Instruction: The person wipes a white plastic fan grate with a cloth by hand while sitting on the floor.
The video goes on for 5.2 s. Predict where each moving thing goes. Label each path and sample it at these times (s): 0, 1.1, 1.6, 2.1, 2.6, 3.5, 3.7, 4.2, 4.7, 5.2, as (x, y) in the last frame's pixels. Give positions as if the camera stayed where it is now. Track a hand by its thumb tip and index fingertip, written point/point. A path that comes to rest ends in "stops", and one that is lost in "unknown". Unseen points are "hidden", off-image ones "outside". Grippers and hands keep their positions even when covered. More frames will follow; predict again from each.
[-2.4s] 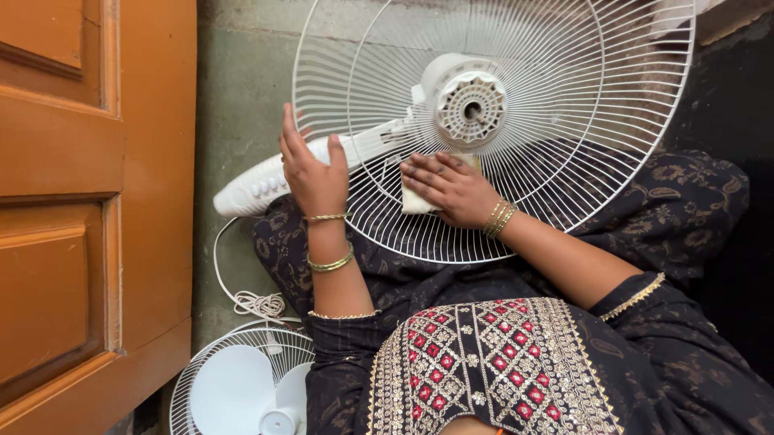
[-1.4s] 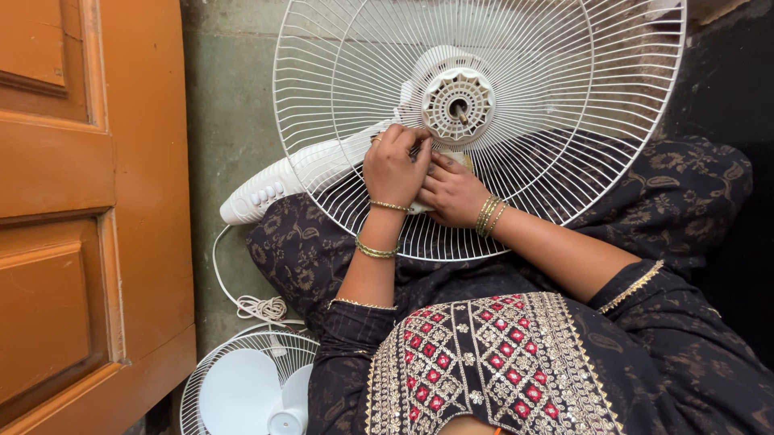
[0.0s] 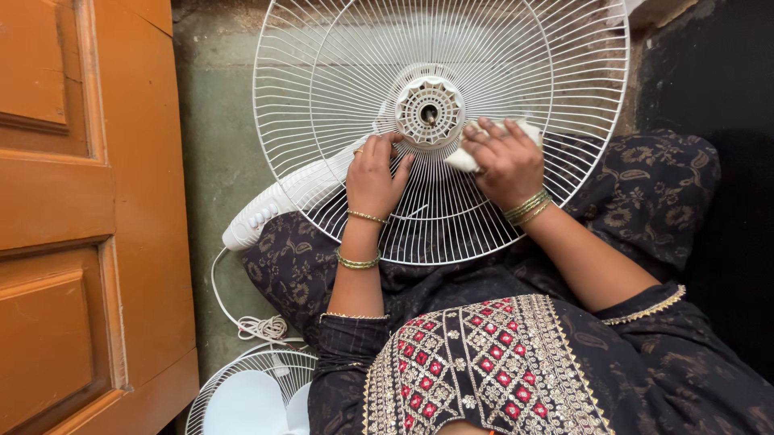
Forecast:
cream cleaning cloth: (490, 145) (507, 122) (457, 60) (419, 93) (420, 83) (441, 89) (431, 98) (438, 100) (455, 126) (456, 147)
left hand: (410, 156)/(398, 141) (412, 156)/(400, 146) (415, 158)/(403, 156) (421, 151)/(401, 135) (437, 165)/(421, 117) stops
right hand: (465, 151)/(463, 144) (490, 121)/(489, 120) (451, 69)/(449, 36) (416, 109)/(405, 103) (421, 108)/(411, 86) (441, 95)/(443, 72) (429, 103)/(419, 82) (442, 99)/(439, 83) (459, 114)/(457, 92) (461, 138)/(465, 109)

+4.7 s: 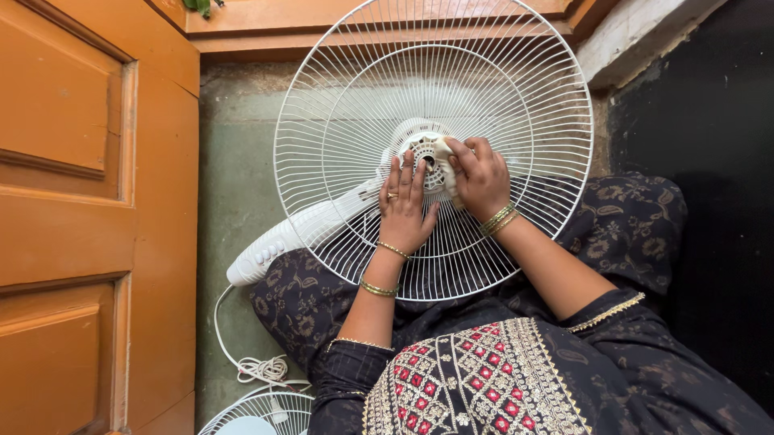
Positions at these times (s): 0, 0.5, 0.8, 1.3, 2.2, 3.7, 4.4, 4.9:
cream cleaning cloth: (449, 167) (451, 184) (447, 194) (444, 209) outside (325, 55) (309, 86) (386, 21)
left hand: (437, 205)/(421, 162) (436, 204)/(418, 161) (434, 204)/(417, 162) (426, 198)/(419, 160) (438, 201)/(410, 163) (418, 205)/(421, 182) (295, 175)/(298, 163) (298, 175)/(302, 162)
right hand: (452, 157)/(449, 139) (455, 177)/(456, 153) (451, 187)/(454, 163) (449, 200)/(453, 176) outside (289, 106)/(309, 70) (293, 137)/(292, 127) (360, 36)/(363, 36)

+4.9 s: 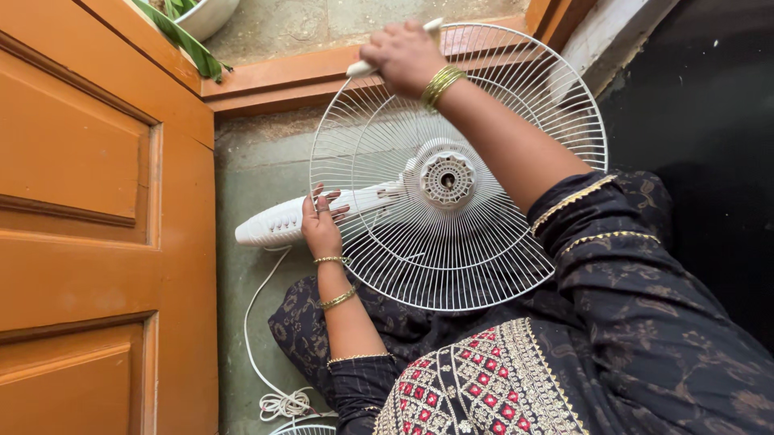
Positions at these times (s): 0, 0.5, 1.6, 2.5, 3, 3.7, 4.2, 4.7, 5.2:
white fan with wire grate: (447, 180) (448, 180) (450, 182) (459, 190) (461, 183) (457, 191) (461, 195) (461, 205) (449, 216)
cream cleaning cloth: (393, 51) (485, 32) (573, 105) (586, 120) (588, 110) (560, 128) (554, 118) (554, 132) (566, 145)
left hand: (320, 195)/(322, 185) (321, 195)/(324, 188) (327, 200)/(324, 192) (366, 215)/(334, 201) (347, 230)/(340, 223) (347, 240)/(345, 238) (363, 264)/(360, 266) (366, 264)/(342, 278) (481, 214)/(458, 187)
right hand: (371, 65)/(373, 65) (454, 35)/(457, 23) (567, 100)/(591, 99) (581, 113)/(601, 105) (584, 102)/(601, 92) (556, 119)/(570, 113) (551, 116)/(560, 102) (551, 129)/(561, 115) (565, 140)/(580, 131)

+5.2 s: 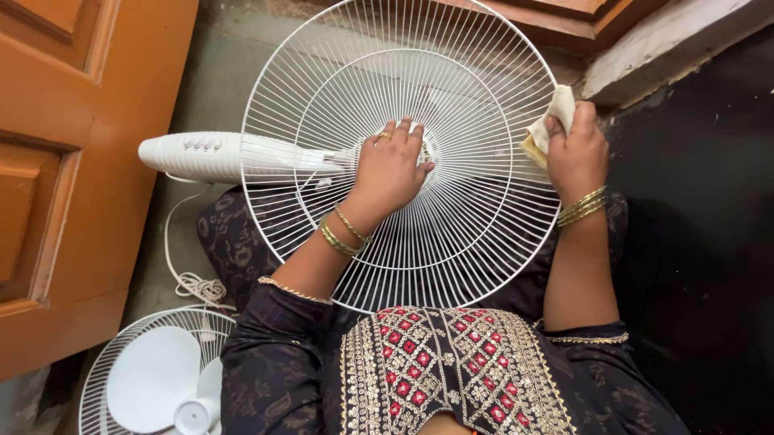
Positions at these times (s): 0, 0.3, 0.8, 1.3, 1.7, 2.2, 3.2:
cream cleaning cloth: (549, 124) (560, 129) (500, 103) (450, 112) (461, 109) (486, 98) (546, 74)
left hand: (431, 161)/(420, 124) (431, 160)/(437, 150) (414, 172)/(423, 169) (411, 171)/(420, 170) (411, 171)/(417, 170) (406, 169)/(412, 169) (405, 168)/(412, 169)
right hand: (550, 118)/(569, 115) (564, 117)/(564, 107) (535, 112)/(519, 111) (517, 108)/(503, 105) (513, 98)/(496, 91) (525, 86)/(500, 73) (584, 81)/(548, 33)

